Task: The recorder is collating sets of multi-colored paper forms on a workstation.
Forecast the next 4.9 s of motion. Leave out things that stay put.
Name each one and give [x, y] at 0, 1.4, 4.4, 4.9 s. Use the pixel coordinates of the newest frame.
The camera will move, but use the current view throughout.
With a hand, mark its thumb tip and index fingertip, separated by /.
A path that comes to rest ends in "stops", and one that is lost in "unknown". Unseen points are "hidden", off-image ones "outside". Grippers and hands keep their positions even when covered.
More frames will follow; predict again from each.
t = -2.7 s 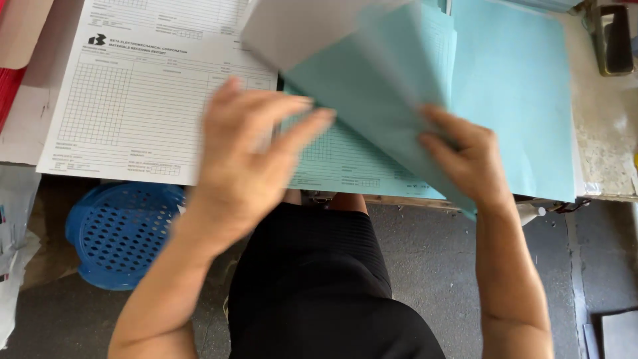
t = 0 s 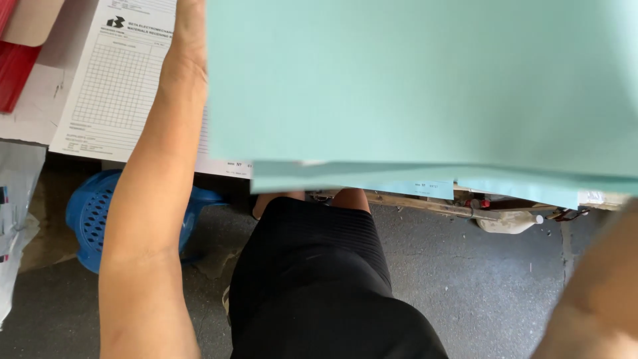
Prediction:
bundle of blue and white forms: [419, 90] [365, 39] [538, 101] [523, 115]
left hand: outside [208, 82]/[193, 60] unknown

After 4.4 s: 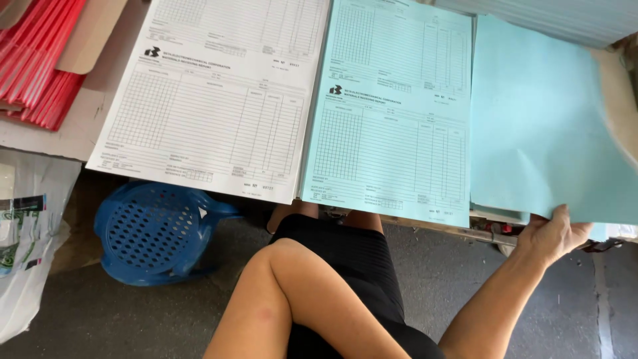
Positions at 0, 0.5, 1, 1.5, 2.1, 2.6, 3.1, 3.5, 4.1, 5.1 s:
bundle of blue and white forms: [553, 120] [538, 133] [501, 129] stops
bundle of blue and white forms: hidden hidden hidden [215, 92] [292, 38] [428, 124] [450, 65] [279, 116] [454, 89] [457, 87]
white printed form: hidden hidden hidden hidden [199, 111] [217, 102] [227, 109] [166, 79] hidden hidden
white printed form: hidden hidden hidden hidden hidden hidden [112, 115] [112, 115] [212, 99] [261, 113]
right hand: [566, 202]/[588, 196] [526, 215]/[556, 205] [366, 176]/[362, 157] [207, 208]/[200, 156] [332, 108]/[303, 87] [387, 232]/[398, 211] [435, 168]/[460, 136] [248, 211]/[242, 188] [400, 184]/[402, 171] [400, 156]/[375, 140]

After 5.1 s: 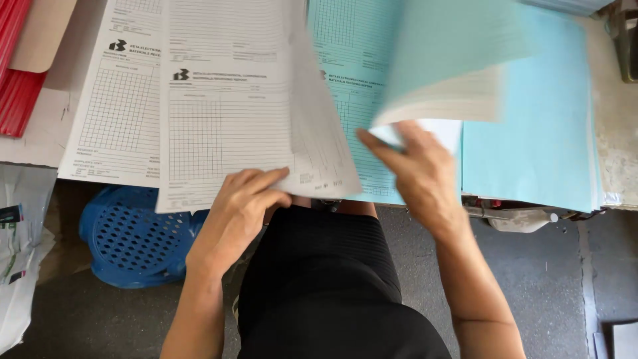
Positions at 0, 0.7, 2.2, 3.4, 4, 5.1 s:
bundle of blue and white forms: [449, 70] [333, 63] [431, 114] [391, 90] [362, 86] [355, 57]
white printed form: [244, 105] [241, 130] hidden hidden hidden hidden
left hand: [271, 199]/[281, 202] [269, 215]/[277, 205] [198, 151]/[148, 107] [323, 198]/[336, 187] [344, 187]/[353, 167] [331, 180]/[335, 180]
right hand: [392, 144]/[365, 129] [346, 155]/[346, 146] [415, 215]/[406, 196] [414, 184]/[400, 179] [373, 201]/[354, 177] [399, 134]/[366, 127]

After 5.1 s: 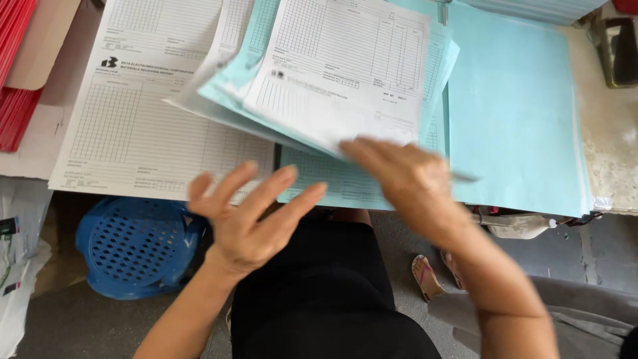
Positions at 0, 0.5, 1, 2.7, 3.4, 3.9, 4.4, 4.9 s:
bundle of blue and white forms: [334, 75] [330, 94] [328, 104] [332, 53] [355, 65] [521, 111] [522, 111] [527, 128]
bundle of blue and white forms: hidden hidden hidden hidden hidden [194, 106] [163, 94] [324, 127]
left hand: [315, 194]/[317, 195] [210, 32]/[127, 3] [183, 22]/[158, 3] unknown

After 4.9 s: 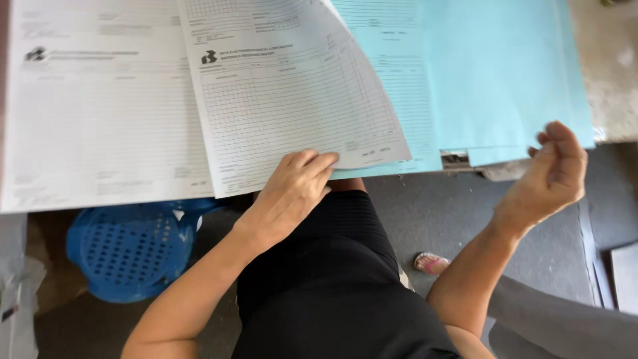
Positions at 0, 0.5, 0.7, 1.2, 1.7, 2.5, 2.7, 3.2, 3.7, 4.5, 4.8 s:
bundle of blue and white forms: [294, 90] [300, 68] [363, 55] [369, 43] [465, 23] [387, 44] [384, 52] [392, 49] [340, 42] [392, 45] [386, 56]
white printed form: hidden hidden [123, 74] [115, 68] [263, 79] hidden hidden hidden hidden hidden hidden
white printed form: hidden hidden hidden hidden [60, 86] [60, 86] [70, 92] [34, 62] [249, 126] hidden hidden
left hand: [320, 175]/[329, 166] [296, 187]/[299, 170] [180, 197]/[169, 155] [108, 162]/[99, 155] [325, 173]/[329, 163] [151, 203]/[148, 168] [130, 193]/[130, 173] [82, 155]/[60, 137] [330, 170]/[331, 155] [163, 199]/[155, 154] [131, 181]/[132, 169]
right hand: [548, 148]/[549, 127] [342, 175]/[329, 144] [405, 145]/[406, 128] [426, 131]/[430, 107] [393, 128]/[385, 115] [413, 134]/[452, 90] [410, 138]/[435, 99] [427, 124]/[423, 100] [357, 135]/[348, 106] [416, 125]/[417, 108] [408, 126]/[409, 114]

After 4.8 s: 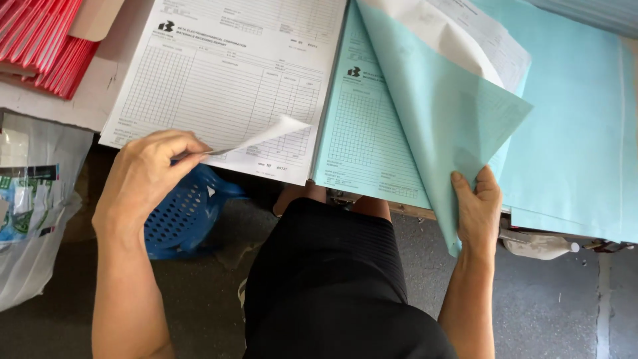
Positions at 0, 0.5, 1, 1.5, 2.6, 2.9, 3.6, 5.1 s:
bundle of blue and white forms: [444, 105] [474, 96] [387, 96] [403, 82] [450, 92] [449, 93] [449, 97] [469, 82]
white printed form: [229, 80] [208, 56] [343, 178] hidden hidden hidden hidden hidden
white printed form: hidden hidden [233, 86] [233, 86] [233, 63] [239, 65] [232, 73] hidden
left hand: [201, 159]/[203, 149] [178, 108]/[168, 78] [369, 205]/[380, 191] [377, 147]/[396, 132] [196, 143]/[192, 138] [198, 141]/[195, 142] [205, 161]/[208, 152] [279, 179]/[291, 126]
right hand: [454, 172]/[457, 162] [517, 141]/[515, 115] [428, 172]/[413, 161] [441, 157]/[440, 134] [462, 167]/[471, 151] [463, 167]/[470, 153] [460, 168]/[468, 156] [474, 161]/[483, 141]

